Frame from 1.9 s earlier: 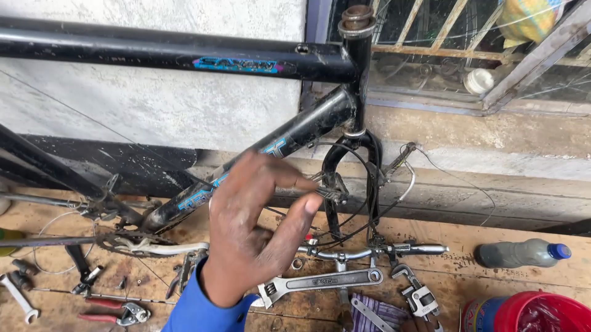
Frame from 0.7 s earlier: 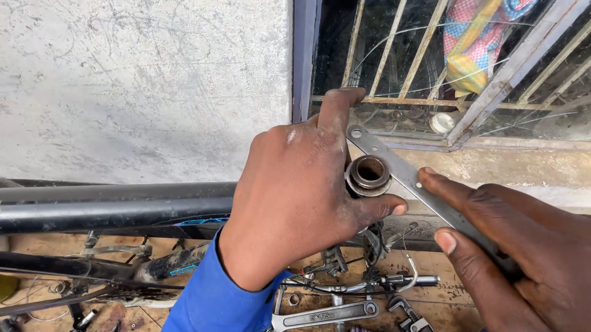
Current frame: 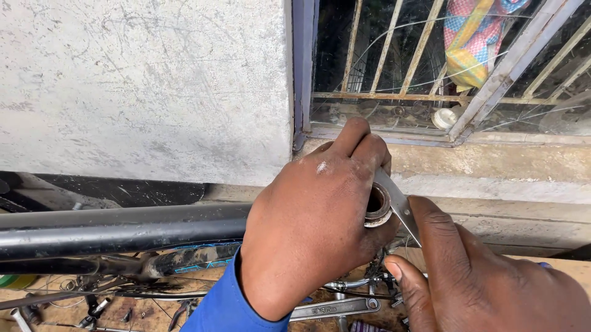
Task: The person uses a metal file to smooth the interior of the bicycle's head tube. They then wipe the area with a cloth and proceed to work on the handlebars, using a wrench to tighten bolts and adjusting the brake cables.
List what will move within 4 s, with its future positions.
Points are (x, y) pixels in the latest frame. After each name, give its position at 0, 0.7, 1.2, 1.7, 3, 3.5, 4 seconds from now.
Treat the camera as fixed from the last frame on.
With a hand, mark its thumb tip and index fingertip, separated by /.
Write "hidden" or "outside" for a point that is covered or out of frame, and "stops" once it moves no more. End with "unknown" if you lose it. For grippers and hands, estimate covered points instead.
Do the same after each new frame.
flat metal tool with holes: (411, 223) (414, 229) (419, 211) (434, 244) (427, 230) (451, 191) (429, 194)
left hand: (389, 215)/(376, 175) (394, 220)/(386, 181) (405, 232)/(397, 142) (412, 245)/(403, 158) (396, 217)/(392, 151) (430, 259)/(398, 109) (410, 227)/(365, 210)
right hand: (395, 264)/(422, 188) (410, 251)/(422, 210) (428, 259)/(441, 197) (448, 271)/(418, 205) (425, 253)/(435, 228) (460, 211)/(458, 183) (423, 222)/(434, 218)

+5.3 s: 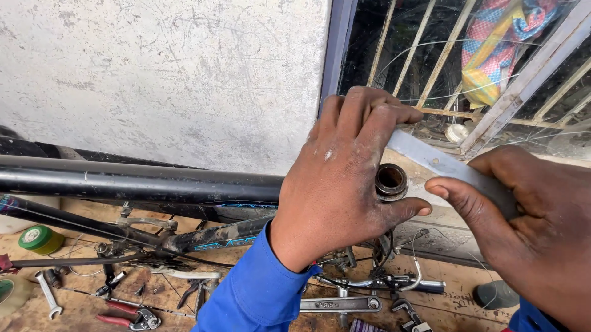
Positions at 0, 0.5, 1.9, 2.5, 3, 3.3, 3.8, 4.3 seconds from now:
flat metal tool with holes: (448, 166) (450, 228) (423, 182) (454, 234) (462, 218) (450, 217) (459, 217) (423, 230)
left hand: (432, 204)/(409, 122) (422, 201)/(416, 162) (404, 161)/(405, 157) (386, 161)/(397, 144) (407, 149)/(411, 125) (407, 141)/(412, 120) (405, 138)/(410, 124) (412, 149)/(406, 150)
right hand: (443, 207)/(455, 194) (425, 243)/(420, 205) (412, 202)/(436, 189) (460, 246)/(453, 211) (457, 243)/(466, 185) (449, 237)/(459, 190) (454, 239)/(468, 189) (423, 255)/(435, 216)

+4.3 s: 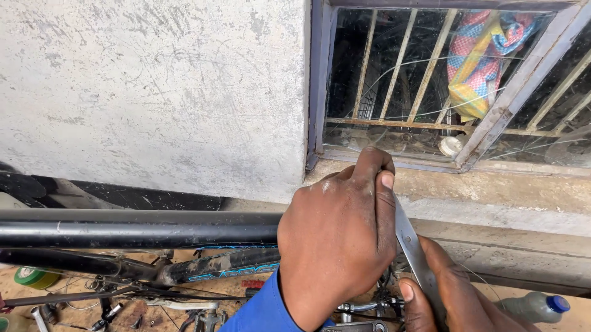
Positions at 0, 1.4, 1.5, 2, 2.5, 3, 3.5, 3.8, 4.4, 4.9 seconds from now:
flat metal tool with holes: (414, 254) (434, 259) (429, 252) (435, 245) (413, 240) (403, 237) (434, 209) (415, 230) (377, 218) (376, 218)
left hand: (389, 176)/(386, 174) (369, 187)/(392, 203) (372, 190)/(371, 216) (362, 189)/(386, 196) (367, 180)/(372, 201) (354, 178)/(346, 211) (322, 163)/(356, 143) (315, 152)/(363, 145) (335, 134)/(357, 151) (348, 140)/(359, 161)
right hand: (415, 282)/(426, 238) (448, 283)/(420, 223) (442, 281)/(416, 223) (442, 272)/(418, 212) (409, 256)/(429, 247) (394, 253)/(412, 242) (446, 245)/(444, 197) (417, 268)/(425, 205) (369, 255)/(397, 205) (369, 255)/(388, 208)

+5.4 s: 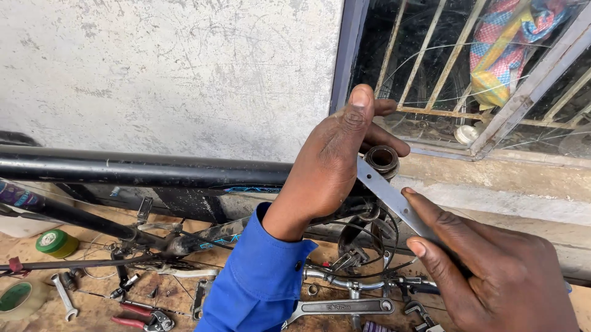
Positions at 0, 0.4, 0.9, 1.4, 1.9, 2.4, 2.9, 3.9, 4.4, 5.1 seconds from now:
flat metal tool with holes: (408, 215) (407, 202) (400, 195) (403, 207) (497, 212) (433, 168) (447, 180) (461, 159) (448, 189) (421, 166)
thin metal washer ring: (381, 160) (381, 160) (381, 160) (382, 159) (383, 158) (372, 140) (374, 209) (366, 252) (360, 246) (366, 245)
left hand: (366, 95)/(405, 137) (364, 94)/(409, 141) (374, 98)/(407, 142) (386, 104)/(389, 157) (382, 97)/(383, 136) (360, 137)/(372, 123) (371, 225)/(381, 171) (363, 259)/(371, 230) (356, 246)/(361, 232) (364, 243)/(365, 234)
right hand: (416, 241)/(412, 187) (409, 220)/(409, 190) (393, 202)/(415, 215) (386, 211)/(409, 225) (444, 242)/(448, 251) (376, 192)/(391, 159) (391, 208)/(398, 171) (384, 194)/(402, 163) (378, 194)/(404, 165) (373, 185)/(395, 164)

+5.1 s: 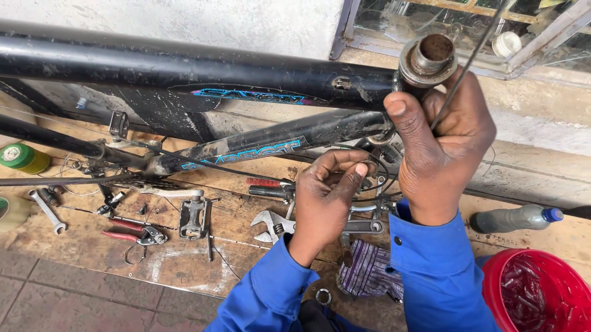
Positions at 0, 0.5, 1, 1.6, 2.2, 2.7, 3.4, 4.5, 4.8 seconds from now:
flat metal tool with holes: (466, 65) (416, 60) (412, 33) (366, 154) (281, 214) (257, 215) (316, 229) (388, 296) outside
thin metal washer ring: (368, 170) (372, 156) (372, 142) (335, 173) (261, 227) (250, 219) (236, 208) stops
large silver adjustable wrench: (319, 227) (319, 227) (319, 227) (319, 227) (319, 227) (319, 227) (315, 227) (369, 270) (418, 311)
left hand: (366, 168)/(367, 157) (370, 151)/(377, 144) (370, 134)/(377, 131) (329, 168)/(332, 162) (262, 224)/(261, 221) (234, 204)/(233, 202) (291, 229)/(287, 224) (368, 290)/(370, 292) (418, 286)/(426, 281)
right hand: (393, 92)/(427, 63) (380, 67)/(391, 50) (381, 46)/(396, 27) (344, 171)/(342, 164) (286, 234)/(290, 227) (263, 230)/(264, 220) (309, 247)/(315, 247) (387, 303)/(383, 280) (416, 330)/(416, 319)

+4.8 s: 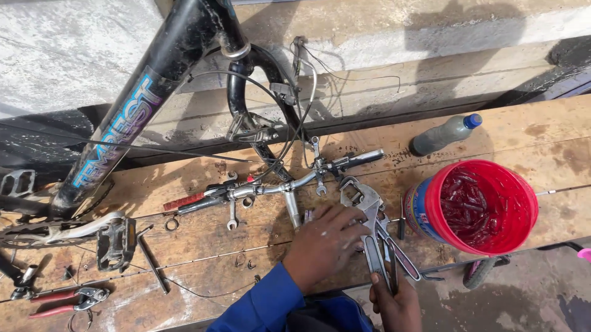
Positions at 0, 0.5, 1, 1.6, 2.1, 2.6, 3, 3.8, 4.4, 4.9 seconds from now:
flat metal tool with holes: (392, 267) (407, 208) (375, 205) (388, 212) (394, 209) (392, 203) (382, 197) (370, 198) stops
large silver adjustable wrench: (374, 254) (383, 217) (362, 209) (394, 201) (390, 205) (394, 201) (394, 205) stops
purple striped cloth: (319, 219) (319, 219) (321, 227) (343, 232) (349, 229) (326, 218) (328, 221) (344, 207) (332, 202) (332, 202)
steel pipe wrench: (379, 217) (379, 217) (379, 217) (379, 217) (379, 217) (379, 217) (379, 217) (366, 199) (376, 215) (332, 212)
left hand: (357, 240)/(364, 232) (317, 241)/(316, 237) (342, 265)/(334, 228) (347, 252)/(347, 218) (339, 222)/(331, 208) (314, 212)/(318, 195) (316, 214)/(311, 205) (351, 218)/(324, 203) (313, 224)/(300, 213) (267, 223)/(261, 216)
right hand: (374, 273)/(375, 261) (378, 216)/(378, 218) (352, 211)/(364, 217) (381, 226)/(397, 218) (390, 225)/(399, 229) (387, 212)/(391, 206) (373, 231)/(378, 218) (375, 220)/(380, 205) (383, 230)/(369, 192) (315, 227)/(345, 197)

